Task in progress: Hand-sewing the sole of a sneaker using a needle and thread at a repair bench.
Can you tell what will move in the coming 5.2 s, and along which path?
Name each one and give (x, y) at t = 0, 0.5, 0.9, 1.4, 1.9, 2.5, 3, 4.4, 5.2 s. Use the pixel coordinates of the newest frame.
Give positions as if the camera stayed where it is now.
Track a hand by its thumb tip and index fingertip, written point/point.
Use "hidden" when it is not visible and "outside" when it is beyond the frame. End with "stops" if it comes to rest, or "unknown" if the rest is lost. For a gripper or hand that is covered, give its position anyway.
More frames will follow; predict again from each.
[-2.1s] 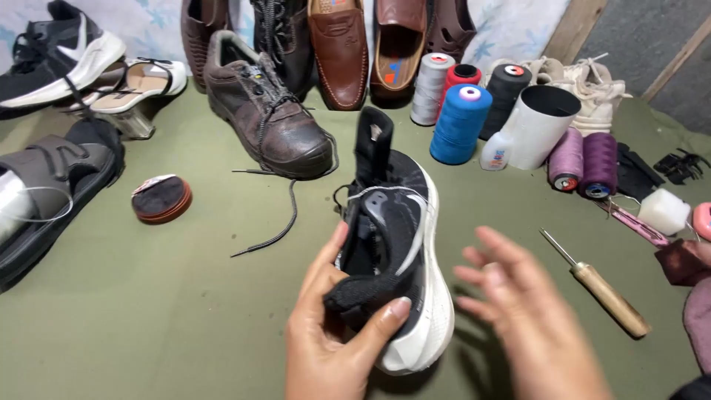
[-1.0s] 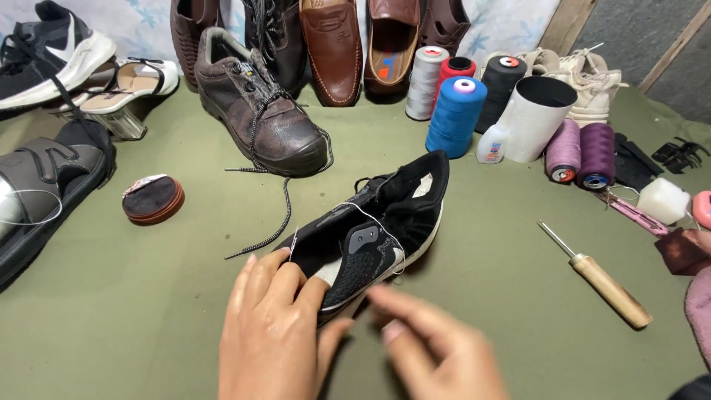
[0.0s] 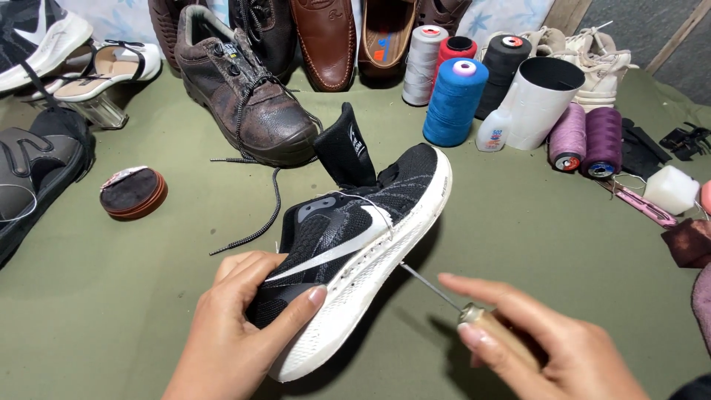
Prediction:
black sneaker with white sole: (353, 242) (372, 254) (383, 255) (335, 256) (324, 269) (307, 291) (309, 291) (310, 290) (315, 290)
wooden-handled sewing awl: (487, 326) (458, 314) (444, 321) (460, 319) (461, 322) (401, 358) (402, 346) (389, 341) (389, 341)
length of white thread: (372, 206) (385, 212) (394, 207) (300, 228) (299, 259) (292, 271) (294, 270) (296, 268) (300, 266)
left hand: (318, 296)/(300, 266) (346, 318)/(316, 266) (377, 304)/(365, 293) (402, 285)/(391, 254) (419, 301)/(405, 269) (316, 311)/(315, 277) (325, 303)/(325, 271) (357, 292)/(356, 265) (351, 300)/(353, 276)
right hand: (468, 308)/(450, 257) (450, 304)/(429, 294) (446, 302)/(431, 291) (462, 303)/(459, 284) (469, 307)/(465, 288) (449, 327)/(445, 305) (430, 327)/(430, 302) (406, 344)/(405, 314) (399, 350)/(399, 316)

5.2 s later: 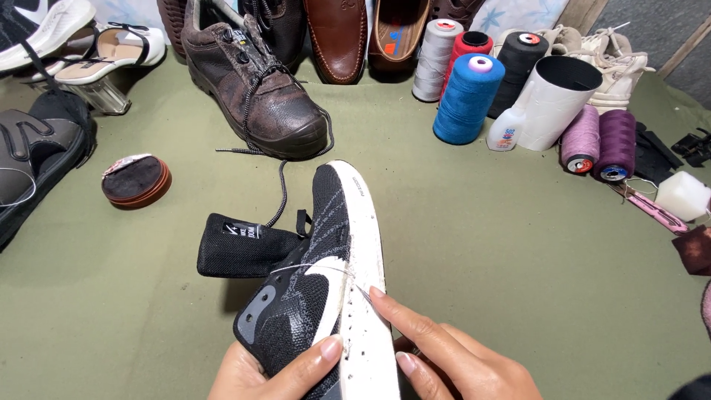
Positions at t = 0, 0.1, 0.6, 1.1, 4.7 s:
black sneaker with white sole: (325, 289) (326, 289) (325, 288) (326, 289) (353, 267)
wooden-handled sewing awl: (407, 347) (407, 347) (404, 344) (473, 286) hidden
length of white thread: (311, 264) (311, 265) (310, 265) (311, 267) (346, 249)
left hand: (365, 301)/(364, 275) (366, 296)/(366, 271) (359, 305)/(360, 282) (351, 310)/(353, 291) (343, 363)/(364, 299)
right hand: (412, 354)/(411, 319) (410, 356)/(409, 320) (403, 361)/(399, 323) (433, 316)/(427, 285) (369, 250)/(362, 248)

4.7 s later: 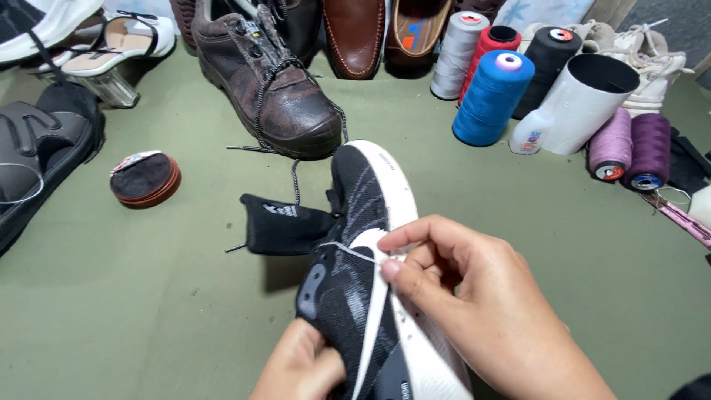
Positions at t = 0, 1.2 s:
length of white thread: (367, 258) (504, 249)
left hand: (356, 374)/(379, 305) (402, 351)/(389, 296)
right hand: (392, 260)/(382, 257) (644, 195)/(617, 218)

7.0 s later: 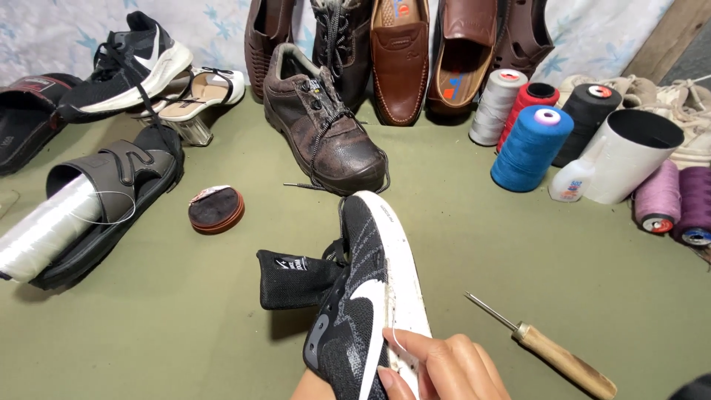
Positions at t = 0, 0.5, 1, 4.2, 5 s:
black sneaker with white sole: hidden hidden (352, 307) (365, 314) (371, 309)
wooden-handled sewing awl: (542, 347) (542, 347) (542, 347) (542, 347) (569, 333)
length of white thread: (394, 328) (393, 340) (396, 341) (453, 338) (457, 336)
right hand: (385, 361)/(386, 334) (408, 352)/(386, 358) (411, 351)/(393, 370) (584, 330)/(579, 304) (569, 342)/(552, 321)

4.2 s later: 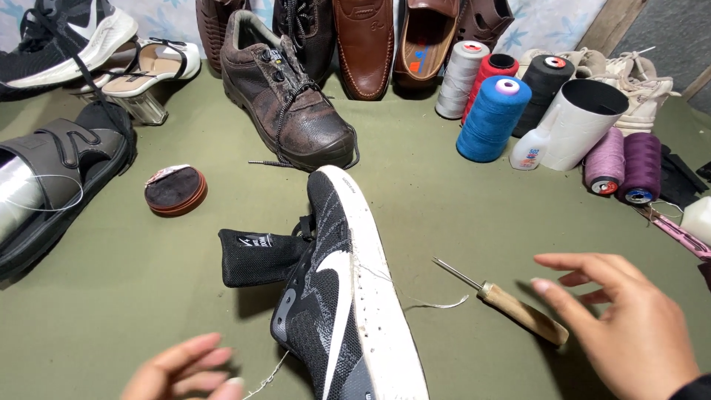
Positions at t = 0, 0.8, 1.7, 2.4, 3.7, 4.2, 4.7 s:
black sneaker with white sole: (339, 291) (343, 285) (370, 261) (377, 265) (387, 266) (393, 270) (395, 269)
wooden-handled sewing awl: (503, 303) (526, 289) (481, 332) (486, 309) (498, 302) (503, 299) (503, 319)
length of white thread: (422, 306) (426, 304) (434, 305) (435, 308) (440, 305) stops
left hand: (236, 396)/(211, 341) (376, 320)/(364, 294) (367, 295)/(377, 283) (377, 301)/(390, 281) (393, 305)/(402, 278) (392, 309)/(385, 248) (400, 306)/(395, 237)
right hand: (539, 288)/(535, 265) (526, 300)/(512, 284) (499, 363)/(458, 317) (496, 354)/(448, 318) (514, 341)/(470, 306) (481, 318)/(541, 342) (500, 355)/(469, 313)

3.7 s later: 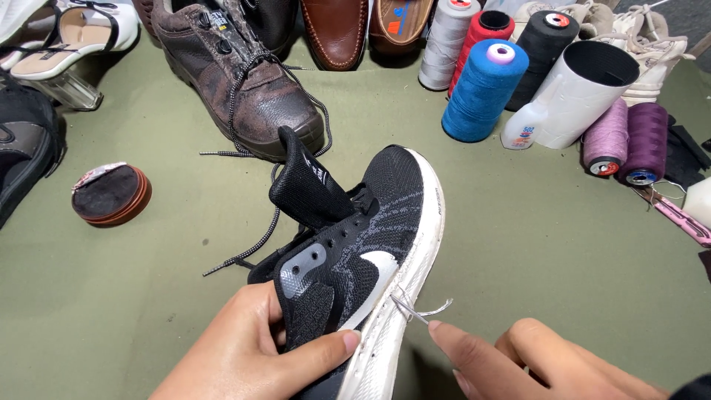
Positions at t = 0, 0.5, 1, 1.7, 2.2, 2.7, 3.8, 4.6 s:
black sneaker with white sole: (361, 270) (368, 274) (370, 275) (377, 274) (365, 289) (368, 288) (364, 288) (361, 269)
wooden-handled sewing awl: (480, 364) (487, 352) (487, 357) (485, 349) (480, 350) (474, 343) (466, 337) (445, 350)
length of white thread: (420, 312) (422, 312) (422, 314) (424, 311) (378, 304) (370, 304) (365, 314) (345, 288)
left hand: (361, 336)/(373, 295) (360, 340)/(353, 261) (368, 340)/(364, 251) (375, 340)/(343, 290) (413, 361)/(404, 374) (411, 340)/(406, 362) (414, 328)/(410, 355) (365, 323)/(368, 340)
right hand: (499, 367)/(450, 329) (463, 337)/(530, 368) (484, 370)/(451, 324) (475, 348)/(440, 320) (465, 355)/(442, 333) (462, 351)/(441, 329) (453, 345)/(436, 322) (428, 342)/(418, 318)

